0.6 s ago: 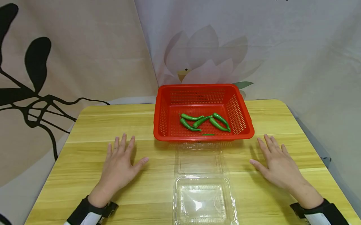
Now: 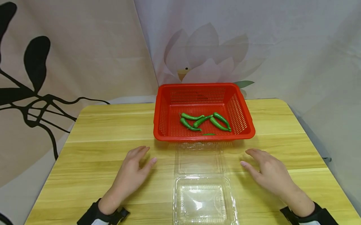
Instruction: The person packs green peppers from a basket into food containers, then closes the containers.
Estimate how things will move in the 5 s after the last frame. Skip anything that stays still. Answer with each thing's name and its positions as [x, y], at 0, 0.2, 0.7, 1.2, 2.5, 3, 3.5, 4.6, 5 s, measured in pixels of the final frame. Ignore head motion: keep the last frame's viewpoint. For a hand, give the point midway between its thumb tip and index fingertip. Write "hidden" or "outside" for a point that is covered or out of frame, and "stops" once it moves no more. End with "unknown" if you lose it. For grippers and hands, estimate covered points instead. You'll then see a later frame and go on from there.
clear plastic clamshell container: [202, 184] [202, 184] [202, 184] [202, 184] [199, 188] [195, 180] [191, 174] [185, 173] [184, 173]
left hand: [151, 153] [157, 155] [170, 164] [177, 172] [173, 182] [169, 175] [167, 172] [162, 171] [161, 171]
right hand: [242, 157] [236, 158] [224, 164] [221, 169] [222, 178] [217, 168] [210, 160] [218, 136] [219, 116]

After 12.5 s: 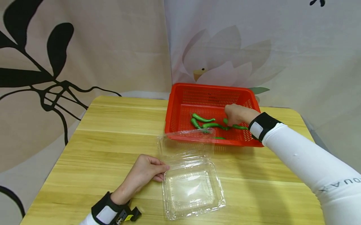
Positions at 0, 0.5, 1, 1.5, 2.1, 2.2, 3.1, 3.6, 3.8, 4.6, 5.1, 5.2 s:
green pepper: [235, 126] [233, 118] [232, 109] [228, 113] [217, 130] [216, 135] [191, 179] [188, 181] [187, 182] [186, 183] [190, 181] [190, 181]
right hand: [226, 123] [229, 116] [228, 109] [225, 114] [215, 133] [211, 139] [188, 180] [184, 182] [182, 183] [182, 185] [178, 178] [179, 171]

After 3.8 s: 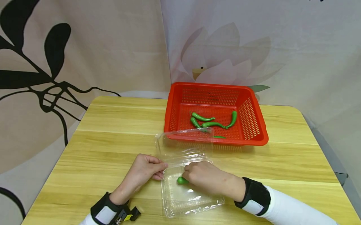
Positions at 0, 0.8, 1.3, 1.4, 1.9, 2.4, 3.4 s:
right hand: [182, 182] [181, 184] [178, 178] [178, 171] [205, 105] [220, 87] [225, 99]

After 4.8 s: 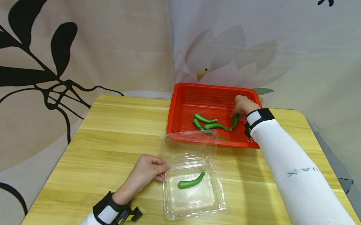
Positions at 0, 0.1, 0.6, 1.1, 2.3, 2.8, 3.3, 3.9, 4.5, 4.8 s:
green pepper: [235, 122] [236, 120] [236, 108] [234, 102] [221, 104] [213, 119] [196, 149] [186, 179] [185, 187] [185, 190]
right hand: [230, 114] [230, 113] [225, 104] [223, 100] [211, 104] [203, 121] [189, 150] [181, 180] [183, 188] [183, 192]

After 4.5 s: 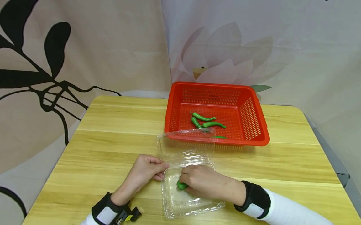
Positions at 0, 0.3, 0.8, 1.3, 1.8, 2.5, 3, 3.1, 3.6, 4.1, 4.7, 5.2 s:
green pepper: [184, 186] [184, 189] [185, 188] [193, 186] stops
green pepper: [214, 124] [214, 124] [214, 124] [214, 124] [214, 124] [214, 124] [214, 124] [214, 124] [209, 124] [211, 119] [213, 109] [210, 102]
right hand: [182, 188] [182, 191] [184, 190] [187, 168] [199, 126] [201, 108] [204, 118] [205, 121] [208, 125] [211, 121] [211, 112] [208, 107]

